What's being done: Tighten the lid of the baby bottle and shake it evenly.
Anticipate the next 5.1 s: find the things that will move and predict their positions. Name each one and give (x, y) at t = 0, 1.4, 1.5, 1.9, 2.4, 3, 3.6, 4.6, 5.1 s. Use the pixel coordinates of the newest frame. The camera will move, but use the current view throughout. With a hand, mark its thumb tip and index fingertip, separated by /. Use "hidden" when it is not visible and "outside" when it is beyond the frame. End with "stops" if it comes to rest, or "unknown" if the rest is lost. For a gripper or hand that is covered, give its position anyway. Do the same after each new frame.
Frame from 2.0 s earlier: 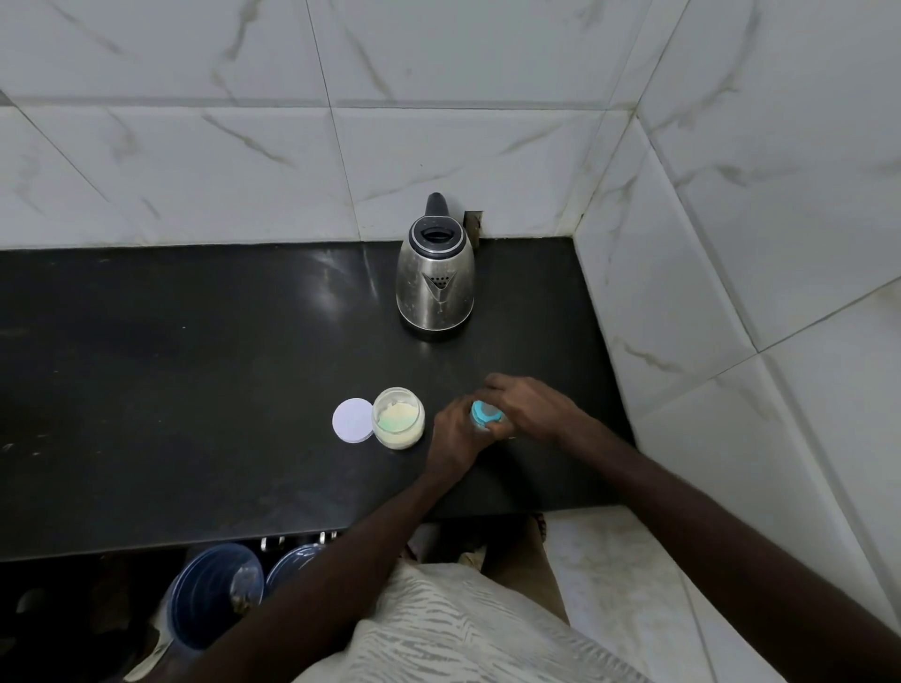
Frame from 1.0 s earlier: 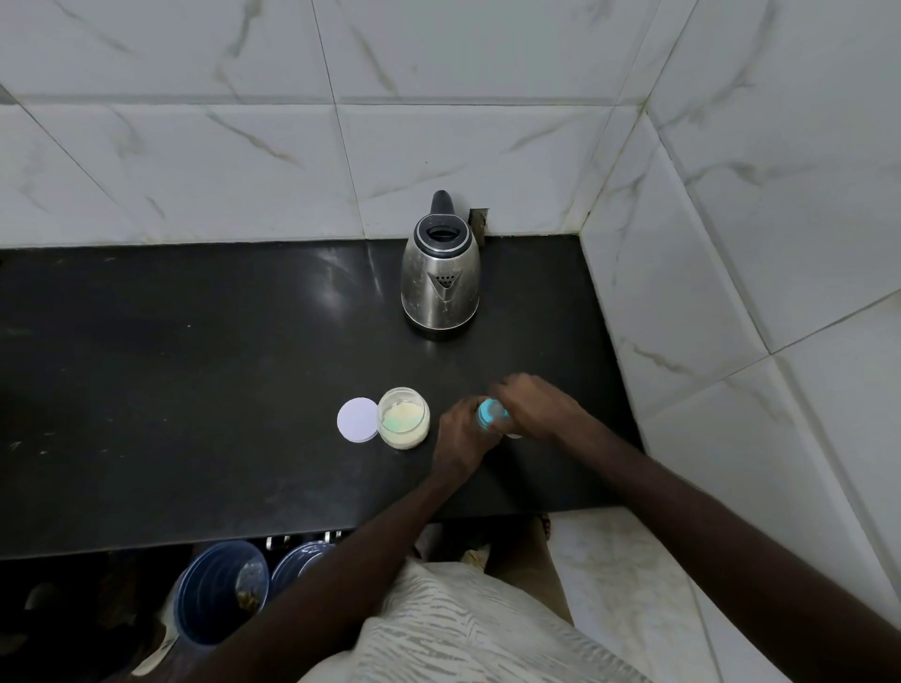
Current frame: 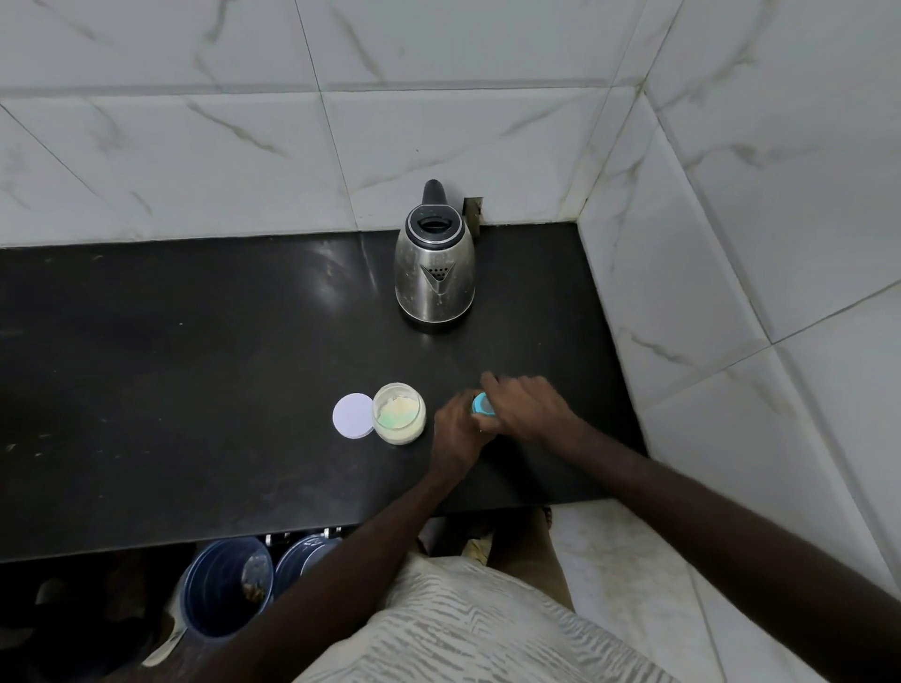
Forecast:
baby bottle with printed body: (481, 414) hidden hidden (483, 414) (484, 413) (482, 415) (482, 415) (503, 397) (503, 384)
teal screw lid with nipple: (486, 406) hidden hidden (489, 406) (488, 405) (486, 407) (485, 408) (512, 371) (521, 351)
clear plastic bottle cap: hidden hidden hidden (515, 413) (521, 399) (488, 399) (489, 400) (518, 354) (532, 332)
left hand: (499, 424)/(485, 404) (484, 418)/(477, 410) (479, 420)/(478, 411) (497, 423)/(486, 396) (499, 426)/(486, 395) (494, 423)/(481, 396) (493, 425)/(481, 397) (490, 484)/(459, 409) (484, 489)/(458, 409)
right hand: (474, 416)/(489, 382) (474, 401)/(483, 395) (479, 400)/(487, 396) (543, 359)/(538, 378) (512, 413)/(520, 385) (490, 425)/(487, 382) (486, 423)/(486, 378) (499, 395)/(526, 336) (509, 373)/(545, 318)

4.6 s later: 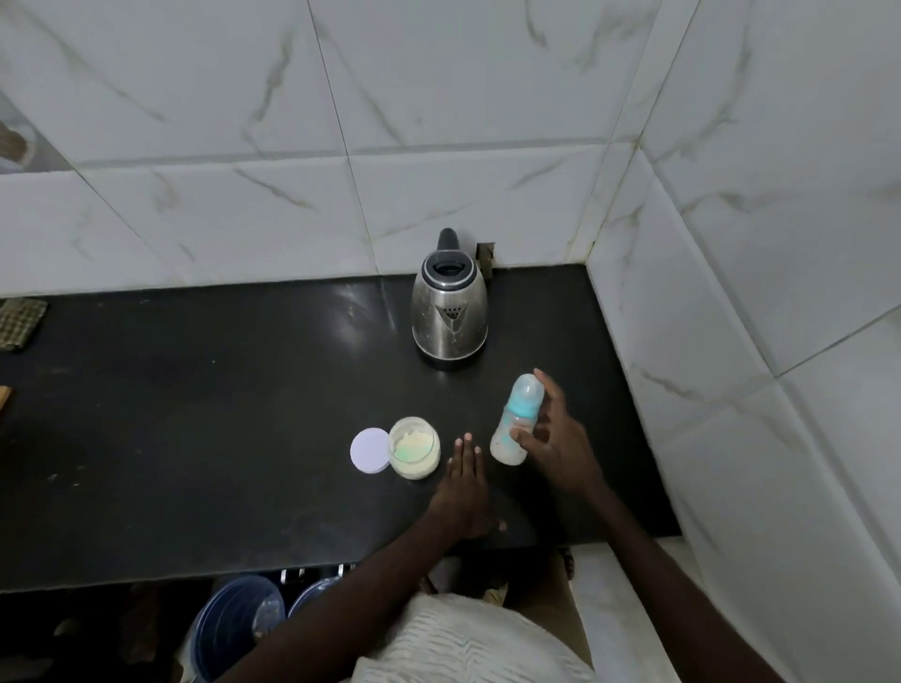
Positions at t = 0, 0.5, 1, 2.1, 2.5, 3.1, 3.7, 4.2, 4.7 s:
baby bottle with printed body: (514, 430) (513, 416) (550, 394) (526, 419) (533, 408) (512, 425) (534, 412) (543, 415) (521, 420)
teal screw lid with nipple: (522, 404) (529, 384) (578, 370) (551, 398) (561, 386) (538, 402) (564, 393) (575, 397) (549, 399)
clear plastic bottle cap: (528, 387) (540, 366) (594, 354) (566, 383) (577, 374) (553, 387) (581, 382) (592, 387) (564, 387)
right hand: (510, 428)/(535, 370) (518, 405)/(552, 353) (558, 386)/(609, 348) (535, 410)/(576, 375) (545, 398)/(588, 368) (521, 414)/(561, 380) (545, 406)/(591, 377) (554, 407)/(601, 382) (532, 408)/(570, 381)

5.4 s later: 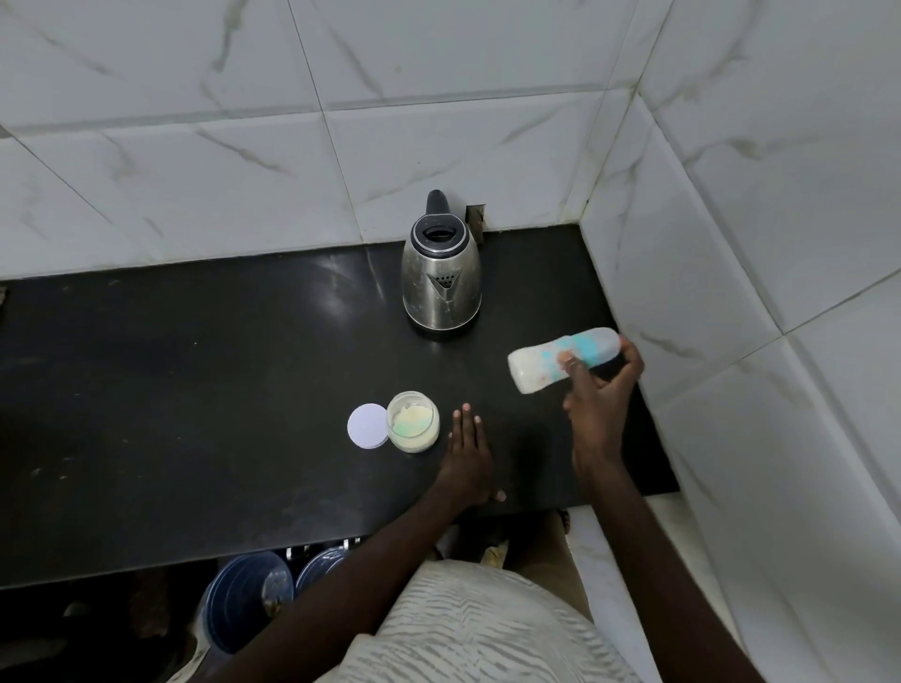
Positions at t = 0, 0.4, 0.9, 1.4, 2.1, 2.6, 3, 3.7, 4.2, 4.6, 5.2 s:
baby bottle with printed body: (549, 365) (548, 371) (519, 398) (501, 423) (521, 398) (511, 420) (508, 426) (505, 418) (502, 431) (537, 396) (522, 408)
teal screw lid with nipple: (584, 351) (580, 356) (548, 372) (518, 390) (551, 373) (534, 389) (529, 395) (528, 388) (516, 400) (567, 371) (548, 378)
clear plastic bottle cap: (604, 344) (599, 347) (563, 358) (528, 373) (567, 361) (547, 373) (542, 378) (541, 373) (525, 379) (584, 356) (563, 362)
right hand: (564, 356)/(613, 339) (557, 364)/(605, 342) (531, 385)/(572, 350) (506, 410)/(537, 363) (536, 383)/(575, 356) (522, 408)/(561, 365) (515, 416)/(553, 369) (516, 402)/(553, 362) (501, 426)/(534, 365) (547, 388)/(597, 348) (531, 398)/(574, 353)

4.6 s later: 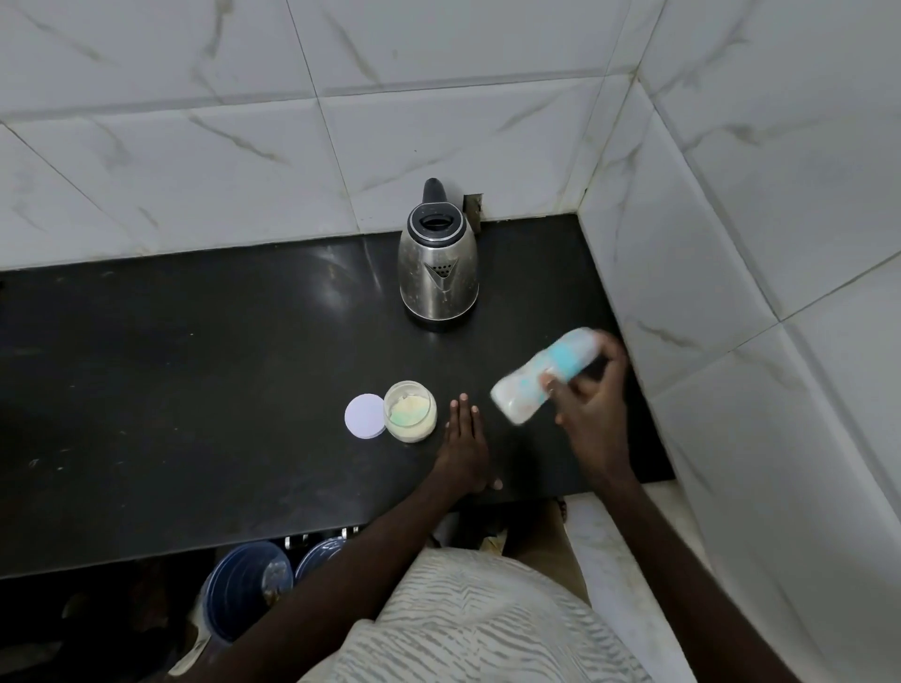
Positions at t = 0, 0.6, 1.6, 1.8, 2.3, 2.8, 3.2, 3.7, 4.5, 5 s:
baby bottle with printed body: (534, 384) (519, 396) (501, 415) (558, 356) (561, 350) (568, 362) (565, 370) (518, 402) (560, 387) (513, 436)
teal screw lid with nipple: (565, 359) (545, 367) (519, 382) (587, 330) (594, 333) (605, 346) (602, 356) (546, 374) (593, 366) (536, 403)
clear plastic bottle cap: (581, 344) (560, 350) (527, 370) (604, 318) (615, 323) (625, 339) (623, 348) (563, 361) (613, 357) (549, 385)
right hand: (544, 376)/(594, 337) (528, 386)/(571, 341) (516, 392)/(530, 366) (571, 342)/(609, 316) (572, 343)/(625, 316) (586, 354)/(633, 336) (580, 363)/(627, 344) (534, 389)/(571, 353) (577, 379)/(621, 353) (525, 423)/(561, 375)

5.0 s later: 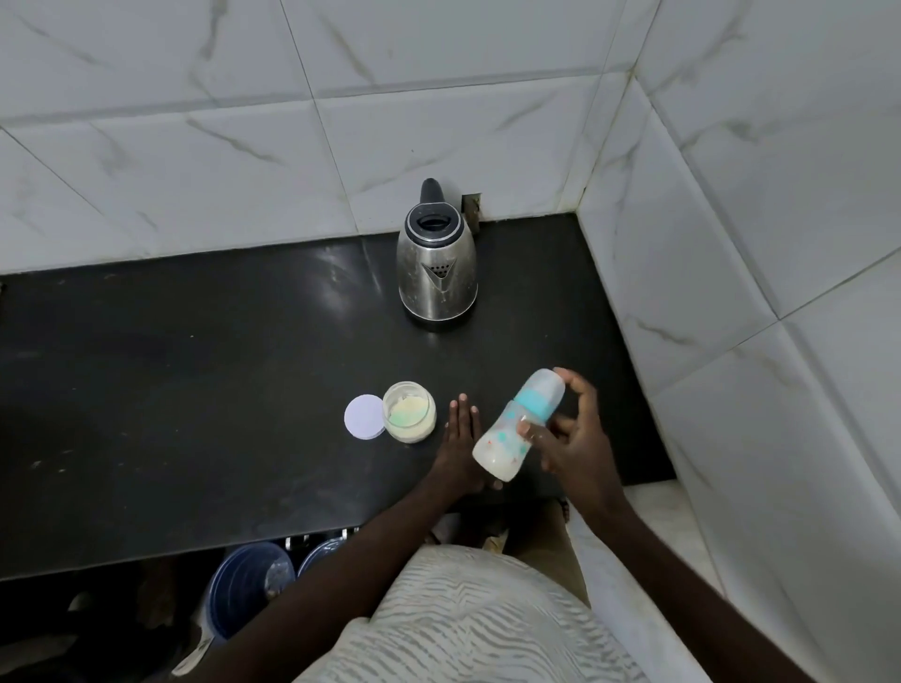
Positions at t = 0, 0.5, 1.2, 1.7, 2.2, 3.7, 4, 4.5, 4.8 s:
baby bottle with printed body: (511, 437) (497, 411) (546, 370) (520, 396) (522, 383) (563, 352) (543, 365) (567, 361) (573, 358)
teal screw lid with nipple: (534, 403) (523, 381) (580, 348) (548, 366) (549, 352) (602, 339) (577, 343) (605, 345) (611, 346)
clear plastic bottle cap: (546, 384) (538, 363) (599, 338) (563, 349) (565, 336) (622, 333) (597, 334) (626, 339) (632, 341)
right hand: (522, 423)/(559, 374) (509, 394)/(553, 354) (565, 359)/(608, 334) (536, 381)/(577, 342) (534, 367)/(576, 329) (581, 343)/(630, 329) (558, 353)/(608, 329) (588, 350)/(631, 335) (593, 346)/(634, 338)

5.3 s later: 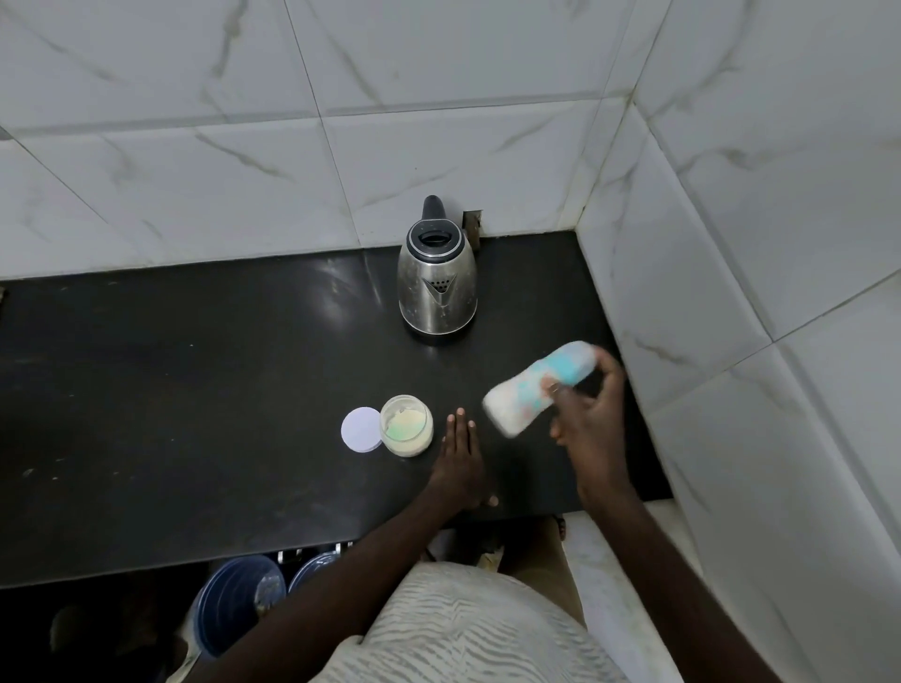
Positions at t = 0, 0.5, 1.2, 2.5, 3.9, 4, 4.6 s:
baby bottle with printed body: (529, 394) (529, 411) (528, 407) (510, 430) (557, 370) (524, 394) (547, 389)
teal screw lid with nipple: (562, 368) (556, 379) (543, 380) (537, 399) (594, 360) (557, 373) (579, 370)
clear plastic bottle cap: (580, 356) (572, 363) (556, 357) (551, 385) (613, 356) (575, 364) (599, 362)
right hand: (545, 379)/(587, 350) (544, 394)/(583, 355) (528, 416)/(564, 347) (525, 413)/(561, 378) (571, 361)/(614, 353) (539, 379)/(580, 359) (563, 377)/(604, 358)

